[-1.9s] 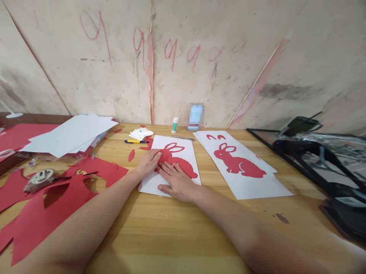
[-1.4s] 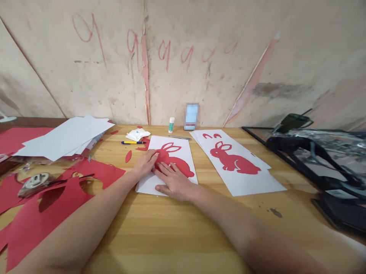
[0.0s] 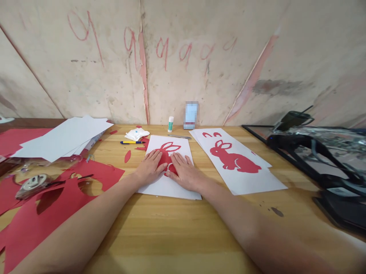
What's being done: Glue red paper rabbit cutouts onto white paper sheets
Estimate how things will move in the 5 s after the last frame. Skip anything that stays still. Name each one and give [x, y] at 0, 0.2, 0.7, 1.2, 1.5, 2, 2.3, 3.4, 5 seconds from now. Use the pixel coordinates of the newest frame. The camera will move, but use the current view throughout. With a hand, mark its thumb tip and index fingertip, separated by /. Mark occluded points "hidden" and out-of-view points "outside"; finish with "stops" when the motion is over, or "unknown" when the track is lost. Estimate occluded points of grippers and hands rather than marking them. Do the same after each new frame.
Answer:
left hand: [166, 164]/[164, 155] [165, 164]/[163, 155] [167, 167]/[163, 154] [168, 168]/[163, 153] [169, 169]/[164, 155] [153, 158]/[151, 149] [151, 158]/[150, 148] [152, 155]/[147, 149] [152, 153]/[147, 147]

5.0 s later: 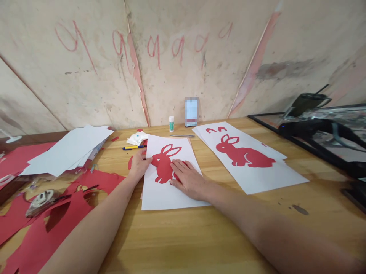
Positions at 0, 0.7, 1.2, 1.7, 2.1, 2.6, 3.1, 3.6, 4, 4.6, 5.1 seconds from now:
left hand: [155, 157]/[150, 151] [152, 157]/[150, 150] [163, 160]/[158, 146] [173, 171]/[167, 157] [178, 175]/[172, 160] [179, 177]/[173, 160] [179, 177]/[174, 161] [179, 178]/[174, 161] [181, 179]/[176, 162] [181, 179]/[175, 161] [177, 175]/[167, 158]

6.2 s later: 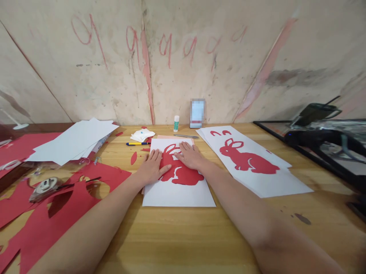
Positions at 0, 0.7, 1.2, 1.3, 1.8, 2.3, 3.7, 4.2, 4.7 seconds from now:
left hand: [170, 165]/[162, 152] [180, 172]/[170, 156] [188, 183]/[179, 162] [191, 186]/[182, 163] [192, 190]/[187, 166] [179, 173]/[172, 156] [163, 160]/[162, 151] [164, 160]/[162, 152] [159, 158]/[160, 152]

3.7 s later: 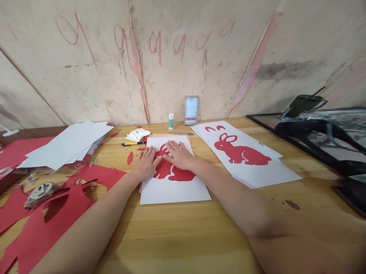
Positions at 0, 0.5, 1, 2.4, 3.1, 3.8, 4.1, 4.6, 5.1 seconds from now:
left hand: [159, 158]/[158, 149] [160, 158]/[158, 150] [155, 157]/[156, 151] [164, 162]/[165, 154] stops
right hand: [163, 155]/[166, 144] [167, 153]/[170, 143] [161, 158]/[164, 146] [169, 153]/[169, 144] [166, 155]/[167, 146] [163, 151]/[163, 145] [165, 154]/[166, 145] [166, 155]/[166, 146] [175, 144]/[176, 140]

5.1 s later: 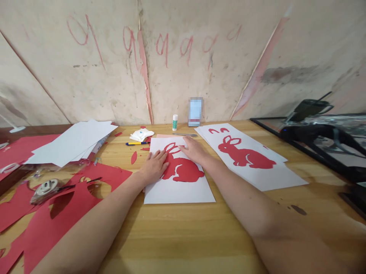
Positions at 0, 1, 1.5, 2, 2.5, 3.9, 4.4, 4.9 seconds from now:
left hand: [167, 163]/[169, 154] [166, 161]/[167, 153] [156, 157]/[159, 151] [153, 156]/[158, 152] [153, 156]/[158, 153] [153, 158]/[158, 156] [164, 160]/[162, 151] [165, 160]/[164, 153]
right hand: [179, 145]/[180, 141] [184, 146]/[182, 142] [164, 164]/[164, 152] [162, 163]/[164, 151] [160, 168]/[162, 153] [167, 170]/[164, 155] [167, 186]/[166, 168] [174, 177]/[173, 161]

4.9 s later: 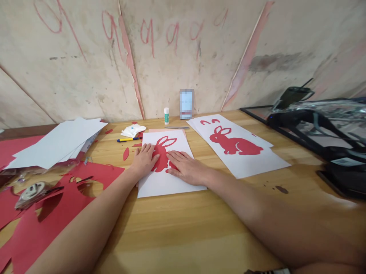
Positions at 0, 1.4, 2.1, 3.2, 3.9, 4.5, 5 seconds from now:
left hand: [157, 155]/[156, 147] [157, 155]/[154, 147] [156, 154]/[154, 147] [171, 165]/[167, 151] [162, 156]/[157, 144] [148, 151]/[149, 148] [147, 152]/[149, 144]
right hand: [166, 170]/[165, 155] [175, 165]/[178, 148] [166, 178]/[168, 157] [169, 172]/[171, 153] [169, 172]/[171, 153] [190, 148]/[189, 140] [188, 149]/[189, 141]

